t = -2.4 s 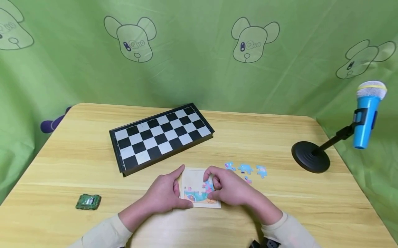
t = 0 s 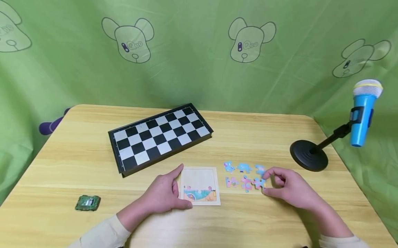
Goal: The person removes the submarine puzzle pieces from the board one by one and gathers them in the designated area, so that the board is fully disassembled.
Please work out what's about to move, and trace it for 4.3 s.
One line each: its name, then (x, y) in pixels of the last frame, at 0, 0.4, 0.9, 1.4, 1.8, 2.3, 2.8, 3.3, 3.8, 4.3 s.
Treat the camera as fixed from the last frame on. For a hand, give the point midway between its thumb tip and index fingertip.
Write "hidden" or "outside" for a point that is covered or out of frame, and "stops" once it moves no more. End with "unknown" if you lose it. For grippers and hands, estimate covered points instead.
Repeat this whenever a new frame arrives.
teal and orange corner puzzle piece: (189, 194) (189, 194) (189, 194) (189, 194) (189, 194) (190, 193) (190, 193) (189, 193) (191, 190) (209, 192)
right hand: (271, 185) (273, 185) (259, 180) (223, 183) (205, 187) (200, 190) (201, 190) (201, 193) (203, 191) (220, 193)

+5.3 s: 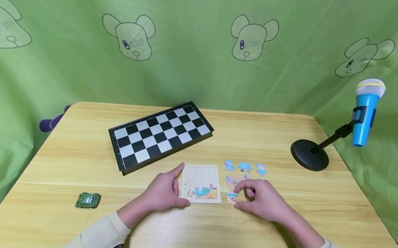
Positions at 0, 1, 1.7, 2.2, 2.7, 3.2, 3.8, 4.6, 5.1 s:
teal edge puzzle piece: (201, 192) (201, 192) (201, 193) (199, 193) (202, 194) (221, 195) (243, 198) (243, 196) hidden
right hand: (243, 199) (209, 193) (210, 193) (210, 195) (215, 195) (232, 197) (253, 200) (244, 195) (224, 192)

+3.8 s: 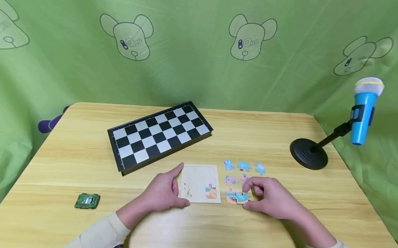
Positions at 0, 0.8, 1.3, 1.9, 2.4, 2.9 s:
orange and pink corner puzzle piece: (211, 192) (211, 192) (211, 192) (207, 187) (209, 188) (229, 191)
right hand: (252, 199) (243, 195) (223, 192) (219, 188) (221, 190) (239, 191)

